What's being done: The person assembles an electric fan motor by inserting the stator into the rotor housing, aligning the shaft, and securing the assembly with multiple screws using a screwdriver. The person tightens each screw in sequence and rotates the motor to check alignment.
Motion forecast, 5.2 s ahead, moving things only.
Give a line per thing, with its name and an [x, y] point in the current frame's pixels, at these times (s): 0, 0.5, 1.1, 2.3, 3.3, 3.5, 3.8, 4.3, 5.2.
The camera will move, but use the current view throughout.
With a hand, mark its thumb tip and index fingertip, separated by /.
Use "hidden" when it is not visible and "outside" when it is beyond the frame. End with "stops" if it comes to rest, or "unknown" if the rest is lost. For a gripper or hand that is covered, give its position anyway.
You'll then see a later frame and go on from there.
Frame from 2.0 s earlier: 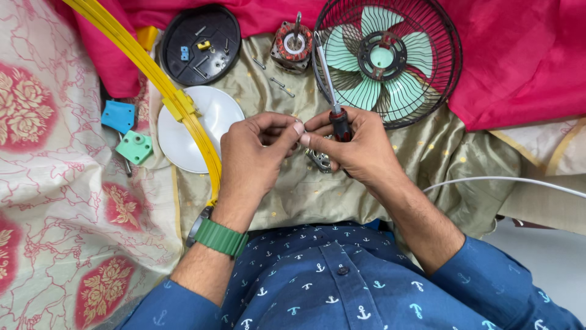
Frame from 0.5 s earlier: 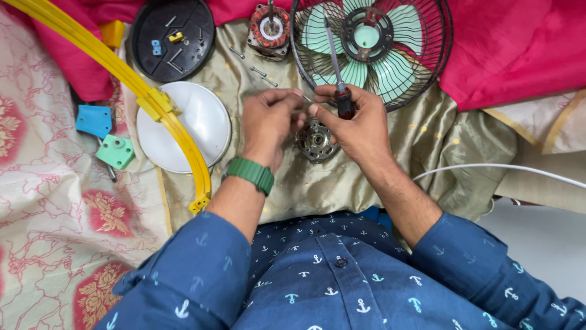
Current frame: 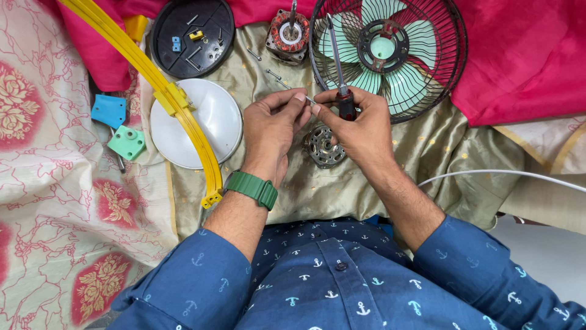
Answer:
red and black screwdriver: [342, 86] [344, 87] [349, 84] [384, 87] [339, 89] [334, 98] [338, 95] [352, 93] [364, 85]
stator with red windings: [289, 33] [289, 33] [289, 33] [293, 26] [283, 89] [276, 112] [273, 108] [247, 92] [236, 104]
rotor housing with shaft: [288, 48] [288, 48] [288, 48] [291, 41] [306, 87] [300, 106] [303, 100] [312, 92] [331, 88]
long silver screw: [310, 101] [312, 103] [318, 97] hidden hidden hidden hidden hidden [284, 97]
left hand: [301, 96]/[306, 92] [305, 99]/[304, 90] [314, 98]/[312, 88] [306, 58]/[269, 11] [299, 103]/[293, 90] [282, 98]/[292, 99] [277, 96]/[285, 99] [242, 76]/[265, 86] [193, 80]/[252, 78]
right hand: [315, 109]/[318, 102] [316, 108]/[317, 101] [322, 96]/[318, 95] [360, 97]/[355, 94] [320, 90]/[306, 90] [307, 106]/[297, 100] [312, 102]/[302, 88] [343, 85]/[323, 75] [371, 73]/[332, 92]

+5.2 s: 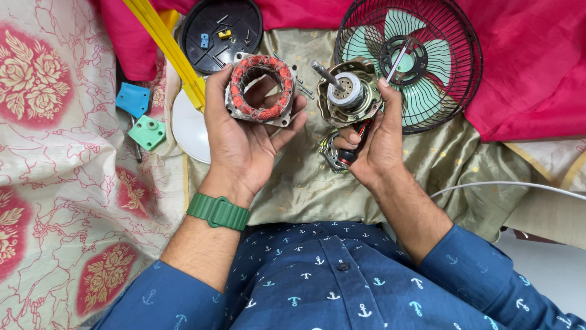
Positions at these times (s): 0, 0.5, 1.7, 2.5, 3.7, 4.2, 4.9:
red and black screwdriver: [381, 92] [382, 91] [375, 98] [358, 95] [352, 83] [355, 84] [352, 79]
stator with red windings: [262, 89] [264, 82] [268, 90] [299, 93] [300, 88] [310, 86] [304, 83]
rotor housing with shaft: [349, 92] [349, 92] [337, 96] [335, 91] [329, 83] [320, 91] [311, 87]
left hand: [223, 67]/[276, 73] [223, 47]/[268, 64] [234, 55]/[275, 79] [322, 94]/[284, 77] [340, 99]/[280, 62] [348, 95]/[285, 58] [344, 89]/[281, 57]
right hand: [388, 81]/[349, 96] [387, 81]/[351, 96] [368, 83]/[343, 78] [353, 93]/[331, 95] [357, 92]/[324, 79] [360, 94]/[317, 84] [357, 94]/[315, 82]

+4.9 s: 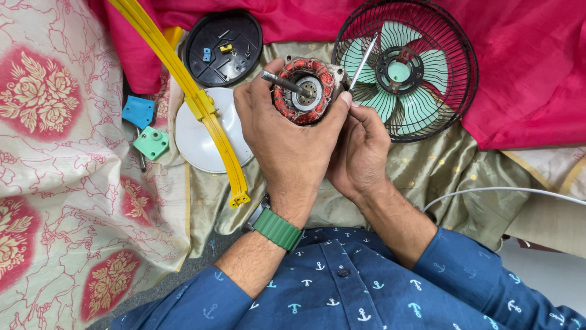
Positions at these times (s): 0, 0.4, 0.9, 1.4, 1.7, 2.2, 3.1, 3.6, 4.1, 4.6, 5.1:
red and black screwdriver: [352, 87] [366, 83] [370, 77] [372, 66] [368, 73] [362, 81] [346, 93] [351, 108] [360, 110] [364, 111] [361, 98]
stator with red windings: [305, 91] [326, 94] [343, 104] [344, 98] [342, 101] [337, 104] [324, 109] [307, 105] [326, 105] [326, 102] [303, 103]
rotor housing with shaft: [311, 94] [324, 98] [338, 106] [339, 103] [338, 103] [335, 105] [324, 115] [307, 112] [325, 118] [329, 119] [305, 101]
left hand: [343, 97]/[282, 66] [372, 111]/[302, 68] [359, 150]/[341, 53] [366, 135]/[333, 66] [365, 137]/[333, 64] [355, 142]/[332, 67] [305, 92]/[318, 107] [291, 87]/[306, 98] [304, 143]/[316, 83] [316, 140]/[318, 83] [294, 101]/[298, 101]
right hand: [356, 102]/[315, 90] [374, 102]/[325, 91] [371, 111]/[336, 108] [373, 100]/[337, 97] [370, 90]/[325, 87] [369, 101]/[329, 102] [356, 101]/[323, 115] [346, 106]/[330, 120] [347, 99]/[337, 116] [360, 88]/[345, 125] [346, 94]/[331, 110]

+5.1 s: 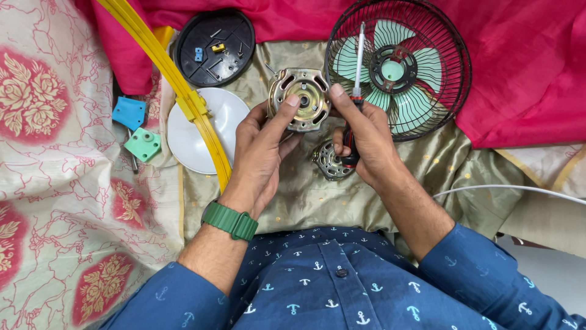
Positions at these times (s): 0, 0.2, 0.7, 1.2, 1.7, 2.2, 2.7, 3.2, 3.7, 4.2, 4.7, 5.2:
red and black screwdriver: [356, 96] [348, 97] [355, 97] [361, 100] [341, 108] [408, 98] [446, 118] [440, 119] [385, 104] [368, 96] [365, 96] [361, 97]
stator with red windings: [299, 103] [297, 103] [301, 111] [280, 102] [312, 117] [371, 94] [407, 104] [397, 111] [343, 114] [329, 112] [324, 111] [317, 109]
rotor housing with shaft: [300, 100] [299, 101] [307, 110] [297, 111] [311, 133] [364, 99] [400, 109] [394, 115] [341, 123] [330, 120] [319, 116] [307, 113]
perforated metal motor cover: [333, 160] [333, 160] [333, 160] [333, 160] [333, 160] [333, 160] [355, 152] [342, 121] [313, 86] [323, 105] stops
left hand: [289, 101]/[293, 100] [287, 102]/[292, 103] [302, 116]/[307, 104] [314, 124]/[281, 92] [300, 134]/[322, 114] [315, 138]/[304, 97] [357, 185]/[344, 129] [352, 143]/[316, 102] [334, 120]/[275, 51] [340, 144]/[307, 55] [340, 141]/[302, 54] [325, 108]/[265, 62]
right hand: [342, 92]/[327, 109] [324, 101]/[318, 110] [335, 106]/[329, 119] [346, 99]/[329, 111] [335, 93]/[317, 120] [399, 86]/[382, 98] [436, 102]/[417, 109] [424, 109]/[410, 115] [362, 107]/[355, 108] [354, 112]/[340, 103] [350, 109]/[336, 100] [346, 105]/[335, 104]

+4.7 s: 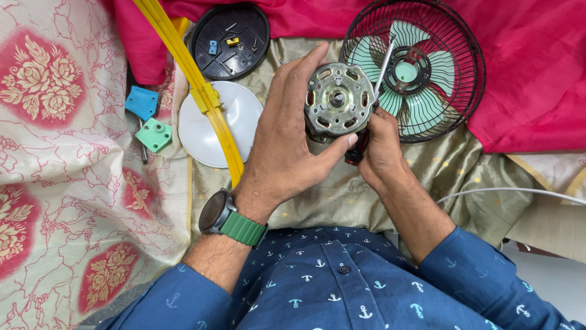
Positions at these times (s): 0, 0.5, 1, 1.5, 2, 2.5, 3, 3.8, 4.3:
red and black screwdriver: [375, 98] [372, 99] [363, 95] [355, 96] [355, 96] [361, 97] [361, 100] stops
rotor housing with shaft: [328, 116] [316, 112] hidden hidden hidden hidden hidden hidden hidden
perforated metal motor cover: [338, 99] [335, 100] [314, 103] [299, 107] [298, 107] [299, 112] [297, 110] [301, 110] [301, 113]
left hand: [351, 141]/[320, 51] [338, 107]/[279, 58] [291, 87]/[298, 84] [271, 90]/[274, 92] [265, 99]/[271, 84] [255, 99]/[279, 75] [247, 96]/[285, 82] [257, 102]/[293, 91] [258, 105]/[293, 91]
right hand: [360, 110]/[346, 101] [356, 106]/[345, 104] [352, 94]/[335, 103] [334, 112]/[321, 97] [333, 108]/[323, 95] [342, 117]/[329, 94] [336, 131]/[327, 97] [342, 124]/[328, 95] [333, 136]/[328, 97]

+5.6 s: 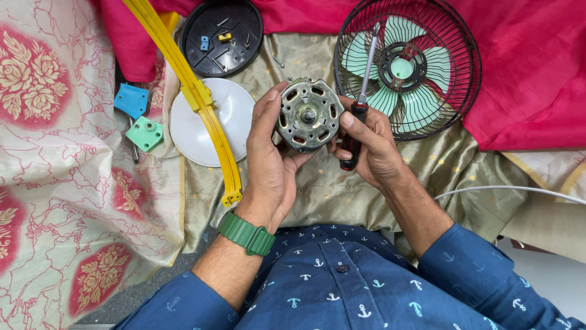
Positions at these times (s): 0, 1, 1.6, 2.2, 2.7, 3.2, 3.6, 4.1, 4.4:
red and black screwdriver: [362, 101] [368, 99] [372, 95] [375, 96] [364, 100] [360, 104] [363, 116] [343, 126] [336, 130]
stator with red windings: hidden hidden [313, 110] [319, 110] [314, 124] [299, 115] [309, 120] [314, 121] [307, 119]
rotor housing with shaft: hidden hidden [301, 108] [302, 107] [301, 118] [286, 112] [298, 114] [305, 113] [298, 111]
perforated metal motor cover: [309, 115] [324, 117] [336, 118] [336, 112] [330, 130] [317, 119] [322, 126] [322, 129] [316, 126]
left hand: [270, 98]/[287, 84] [293, 101]/[294, 89] [334, 124]/[297, 106] [333, 108]/[302, 102] [331, 126]/[314, 117] [329, 122]/[289, 110] [329, 134]/[288, 111] [326, 139]/[299, 105] [321, 135]/[291, 103]
right hand: [347, 116]/[328, 100] [353, 109]/[336, 108] [365, 106]/[337, 100] [364, 100]/[343, 100] [354, 115]/[333, 108] [343, 113]/[332, 109] [349, 122]/[343, 124] [339, 144]/[351, 127] [343, 125]/[348, 121]

